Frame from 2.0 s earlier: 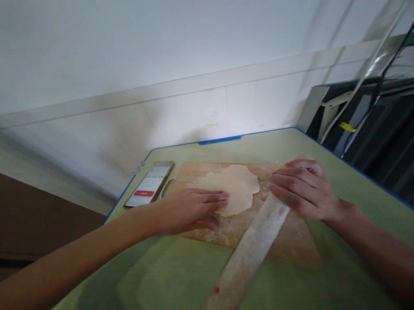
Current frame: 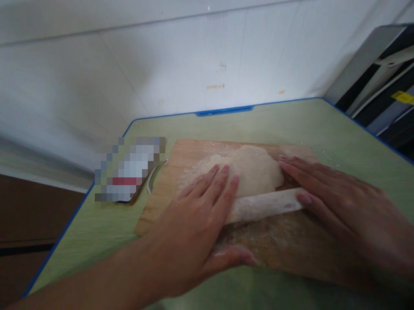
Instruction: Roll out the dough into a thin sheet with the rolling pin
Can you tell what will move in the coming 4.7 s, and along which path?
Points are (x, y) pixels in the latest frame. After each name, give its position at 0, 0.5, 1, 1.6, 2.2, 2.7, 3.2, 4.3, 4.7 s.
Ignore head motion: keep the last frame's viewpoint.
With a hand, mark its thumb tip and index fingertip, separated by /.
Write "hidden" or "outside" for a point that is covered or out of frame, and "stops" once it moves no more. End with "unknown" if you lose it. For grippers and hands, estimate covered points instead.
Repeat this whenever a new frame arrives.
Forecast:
floured wooden rolling pin: (257, 207) (260, 204) (258, 189) (257, 209) (270, 234) (251, 206) (247, 195) (255, 219) (251, 202)
left hand: (265, 270)/(239, 183) (262, 240)/(243, 176) (243, 182)/(229, 155) (259, 244)/(233, 173) (258, 289)/(241, 209) (212, 215)/(205, 210) (232, 195)/(216, 173) (248, 264)/(231, 181) (247, 228)/(228, 166)
right hand: (303, 200)/(285, 167) (298, 196)/(280, 166) (286, 173)/(272, 149) (304, 206)/(284, 174) (314, 245)/(294, 205) (301, 226)/(290, 206) (285, 198)/(269, 163) (297, 231)/(281, 186) (289, 200)/(273, 161)

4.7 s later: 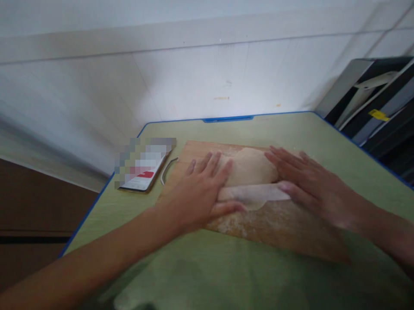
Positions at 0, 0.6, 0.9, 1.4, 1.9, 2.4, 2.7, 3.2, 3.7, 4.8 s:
floured wooden rolling pin: (250, 193) (254, 209) (254, 191) (252, 195) (253, 201) (252, 202) (251, 190) (252, 187) (252, 184) (262, 214)
left hand: (246, 211)/(231, 163) (251, 224)/(239, 175) (245, 186)/(233, 153) (247, 188)/(236, 160) (254, 216)/(239, 169) (253, 212)/(238, 165) (247, 174)/(233, 150) (247, 172)/(233, 148) (247, 164)/(235, 146) (249, 242)/(247, 196)
right hand: (281, 191)/(268, 160) (287, 210)/(272, 177) (280, 188)/(266, 159) (279, 196)/(265, 165) (280, 204)/(267, 169) (278, 205)/(265, 171) (273, 182)/(261, 156) (271, 172)/(261, 151) (266, 166)/(257, 146) (282, 227)/(279, 202)

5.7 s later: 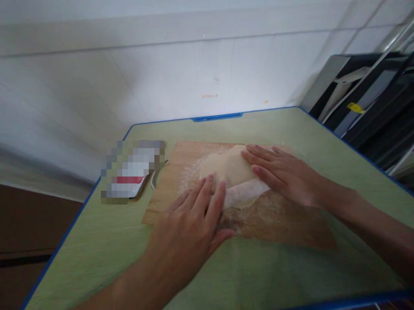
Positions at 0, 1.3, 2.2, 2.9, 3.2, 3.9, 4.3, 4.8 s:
floured wooden rolling pin: (242, 193) (236, 186) (251, 207) (247, 187) (244, 194) (244, 205) (242, 187) (245, 198)
left hand: (239, 226)/(223, 185) (234, 222)/(218, 183) (245, 239)/(239, 192) (250, 142)/(239, 146) (243, 159)/(230, 144) (237, 189)/(226, 163) (237, 152)/(235, 149) (244, 172)/(233, 152)
right hand: (254, 172)/(243, 154) (234, 159)/(231, 143) (272, 220)/(265, 188) (278, 222)/(265, 187) (276, 228)/(264, 189) (265, 229)/(262, 194) (269, 199)/(260, 173) (268, 223)/(262, 184)

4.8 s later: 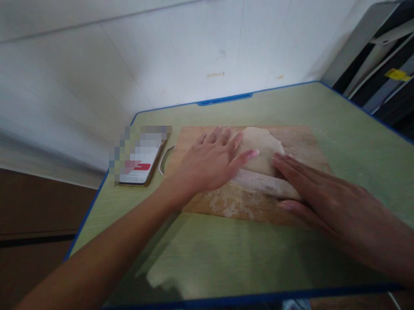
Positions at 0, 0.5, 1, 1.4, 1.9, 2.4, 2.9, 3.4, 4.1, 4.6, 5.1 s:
floured wooden rolling pin: (256, 182) (256, 197) (251, 196) (247, 172) (246, 162) (250, 183) (250, 185) (253, 184) (243, 169) stops
left hand: (255, 154)/(242, 134) (247, 178)/(236, 150) (221, 203)/(225, 181) (228, 183)/(210, 171) (226, 162)/(212, 155) (237, 214)/(226, 162) (239, 212)/(220, 162) (241, 217)/(222, 158) (229, 168)/(216, 142) (227, 155)/(219, 131) (232, 155)/(225, 132)
right hand: (283, 206)/(276, 166) (284, 221)/(276, 180) (292, 212)/(285, 193) (279, 180)/(284, 169) (275, 162)/(264, 136) (285, 192)/(275, 157) (288, 191)/(277, 152) (285, 192)/(273, 155) (276, 166)/(263, 137) (278, 160)/(267, 137) (279, 171)/(270, 140)

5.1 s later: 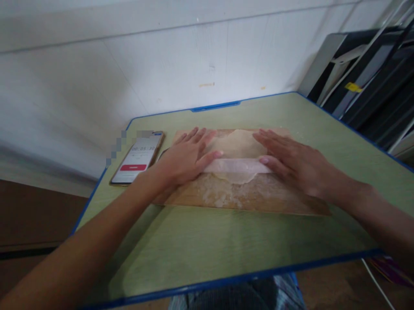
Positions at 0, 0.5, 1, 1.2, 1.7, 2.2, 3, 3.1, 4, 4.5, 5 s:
floured wooden rolling pin: (233, 166) (232, 168) (231, 166) (234, 174) (234, 175) (234, 175) (237, 172) (240, 176) (230, 168) (229, 166) (213, 168)
flat sheet of dough: (235, 152) (235, 152) (235, 152) (235, 152) (235, 152) (235, 152) (231, 154) (231, 156) (252, 169) stops
left hand: (221, 153)/(215, 135) (218, 155)/(212, 138) (215, 149)/(208, 137) (217, 163)/(210, 145) (219, 172)/(211, 151) (218, 174)/(210, 149) (215, 193)/(208, 182) (215, 194)/(205, 185) (208, 194)/(211, 179) (236, 217)/(252, 191) (243, 209)/(254, 199)
right hand: (261, 165)/(254, 141) (257, 160)/(250, 140) (258, 160)/(251, 139) (259, 174)/(251, 151) (258, 170)/(249, 148) (256, 171)/(245, 149) (231, 131)/(229, 135) (224, 131)/(227, 136) (243, 140)/(244, 144) (223, 137)/(214, 135) (186, 144)/(179, 132)

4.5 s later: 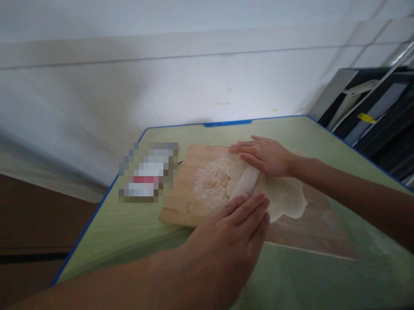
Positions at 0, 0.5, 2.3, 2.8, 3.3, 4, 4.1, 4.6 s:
floured wooden rolling pin: (245, 188) (228, 189) (236, 198) (241, 194) (249, 192) (233, 198) (232, 197) (226, 205)
left hand: (256, 249)/(271, 220) (263, 240)/(272, 229) outside/(314, 283) outside/(306, 270) outside/(294, 277) (282, 308)/(287, 278) outside/(286, 279) outside/(278, 278)
right hand: (239, 156)/(228, 153) (201, 160)/(193, 147) (193, 155)/(188, 147) (214, 153)/(205, 153) (240, 151)/(223, 150) (207, 155)/(199, 146) (201, 155)/(199, 144) (174, 166)/(183, 151)

